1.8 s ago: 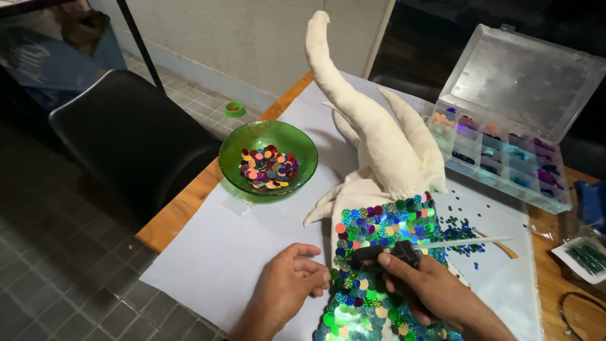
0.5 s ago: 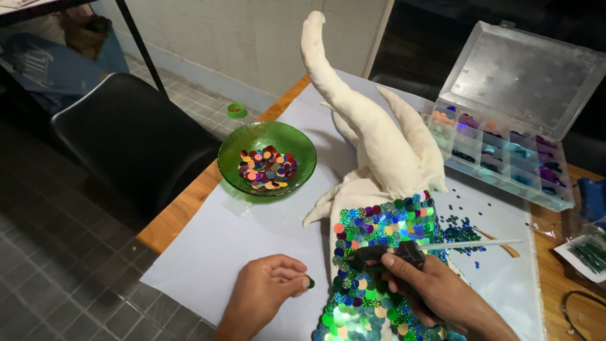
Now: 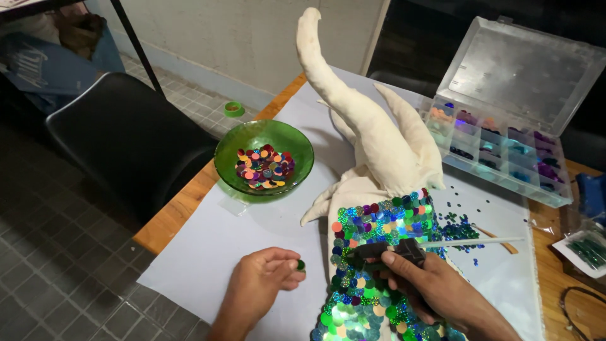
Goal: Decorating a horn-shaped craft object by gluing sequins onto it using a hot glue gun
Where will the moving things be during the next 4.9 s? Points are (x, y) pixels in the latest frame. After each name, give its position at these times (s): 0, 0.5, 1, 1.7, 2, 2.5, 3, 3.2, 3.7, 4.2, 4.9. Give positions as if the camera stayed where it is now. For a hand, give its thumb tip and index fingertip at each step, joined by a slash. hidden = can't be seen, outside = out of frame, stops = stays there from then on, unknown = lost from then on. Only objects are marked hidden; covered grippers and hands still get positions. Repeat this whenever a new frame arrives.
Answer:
black hot glue gun: (392, 254) (393, 254) (396, 256) (396, 255) (396, 256) (398, 255) (401, 255) (404, 252) (409, 253) stops
dark green sequin: (300, 264) (320, 276) (331, 273) hidden hidden hidden hidden hidden hidden hidden hidden
left hand: (294, 261)/(302, 262) (319, 277)/(322, 276) (327, 272)/(330, 273) (330, 268)/(326, 261) (333, 269)/(329, 271) (337, 264)/(332, 276) (336, 264)/(332, 277) (331, 261)/(331, 277) (337, 272)/(330, 272) (334, 270)/(328, 274) (332, 274)/(315, 262)
right hand: (383, 252)/(369, 272) (382, 255)/(384, 285) (385, 256)/(374, 276) (382, 254)/(394, 289) (386, 256)/(374, 278) (384, 255)/(398, 293) (388, 256)/(401, 292) (391, 254)/(403, 288) (396, 255)/(409, 289) stops

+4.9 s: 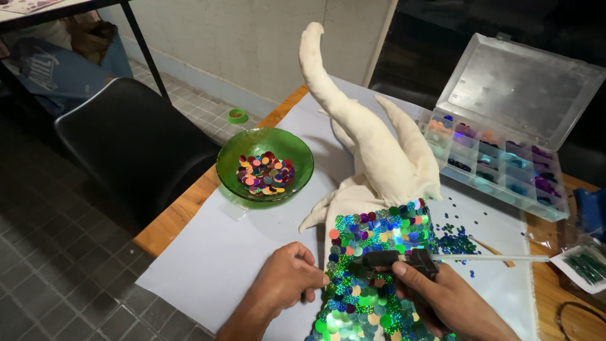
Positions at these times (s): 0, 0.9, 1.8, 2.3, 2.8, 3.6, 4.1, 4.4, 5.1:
black hot glue gun: (405, 261) (421, 258) (426, 258) (434, 259) (439, 260) (413, 241) (371, 219) stops
dark green sequin: hidden hidden (302, 292) (303, 299) (309, 273) (320, 229) (328, 228) stops
left hand: (327, 279)/(310, 267) (329, 277)/(317, 264) (298, 296)/(301, 276) (300, 295)/(294, 296) outside/(291, 323) (313, 233)/(314, 223) (328, 225)/(329, 228) stops
right hand: (392, 263)/(399, 295) (411, 261)/(415, 296) (417, 262)/(396, 270) (424, 262)/(409, 279) (425, 262)/(428, 296) (399, 244)/(408, 275) (356, 222)/(385, 252) (352, 220)/(389, 251) (348, 221)/(385, 248)

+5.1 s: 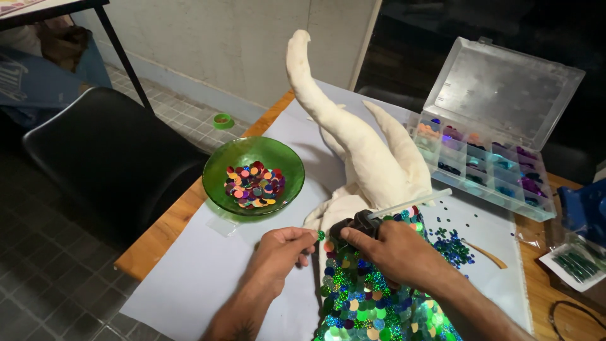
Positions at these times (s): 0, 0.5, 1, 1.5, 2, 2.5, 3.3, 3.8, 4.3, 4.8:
black hot glue gun: (360, 225) (369, 228) (389, 238) (410, 241) (452, 231) (493, 234) (483, 233) (406, 234) (359, 216) (408, 209)
left hand: (316, 236)/(317, 239) (322, 238)/(323, 240) (325, 237)/(315, 236) (324, 239)/(312, 234) (323, 242)/(312, 234) (322, 241)/(313, 230) (251, 188)/(253, 189) (284, 196)/(284, 193) (315, 226)/(317, 224) (322, 230)/(322, 231)
right hand: (340, 230)/(379, 257) (353, 229)/(385, 269) (377, 240)/(386, 277) (401, 243)/(385, 264) (440, 228)/(427, 264) (486, 231)/(451, 248) (474, 232)/(440, 253) (394, 237)/(401, 267) (342, 218)/(370, 252) (398, 209)/(401, 244)

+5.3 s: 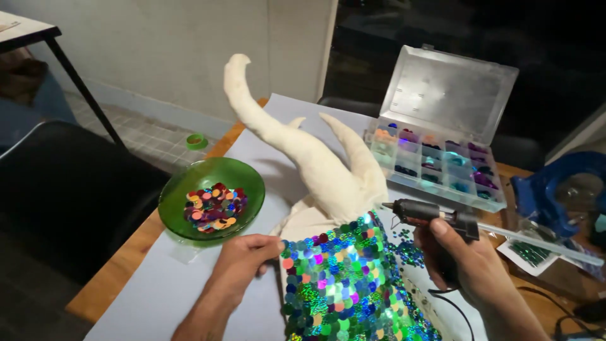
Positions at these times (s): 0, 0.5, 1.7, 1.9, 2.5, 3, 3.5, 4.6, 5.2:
black hot glue gun: (441, 220) (434, 221) (321, 232) (314, 233) (319, 232) (348, 237) (355, 239) (360, 242) (360, 241)
shiny blue-green sequin: (283, 244) (331, 220) (278, 245) (277, 244) (282, 246) stops
left hand: (283, 246)/(284, 245) (325, 220)/(324, 221) (276, 245)/(280, 246) (275, 244)/(280, 246) (281, 247)/(283, 248) (284, 247)/(285, 247) (280, 247)/(275, 249) (287, 251)/(283, 243) (289, 240)/(295, 241)
right hand: (435, 223)/(416, 236) (428, 223)/(415, 252) (307, 234)/(332, 263) (301, 235)/(335, 263) (303, 232)/(333, 270) (338, 238)/(345, 274) (345, 240)/(349, 274) (350, 242)/(354, 279) (349, 242)/(353, 277)

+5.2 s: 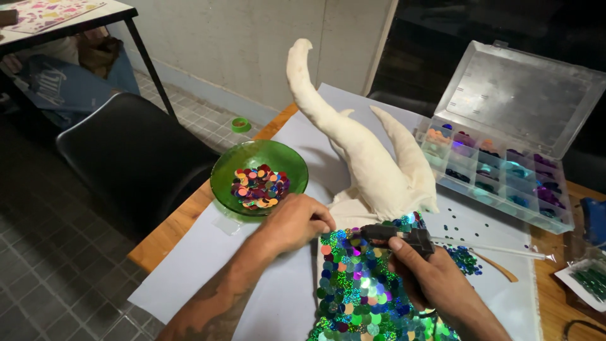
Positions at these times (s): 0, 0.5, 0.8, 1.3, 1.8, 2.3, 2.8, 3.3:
black hot glue gun: (402, 238) (407, 235) (409, 235) (412, 236) (422, 235) (423, 236) (420, 237) (406, 235)
left hand: (328, 226)/(335, 228) (320, 221)/(314, 216) (324, 230)/(311, 234) (326, 229)/(305, 228) (312, 228)/(308, 229) (259, 198)/(259, 184) (260, 179)/(258, 178) (262, 178)/(262, 180)
right hand: (391, 237)/(391, 273) (396, 236)/(394, 273) (400, 236)/(398, 273) (402, 235)/(398, 271) (411, 233)/(405, 269) (412, 236)/(396, 254) (410, 236)/(396, 263) (395, 240)/(403, 270)

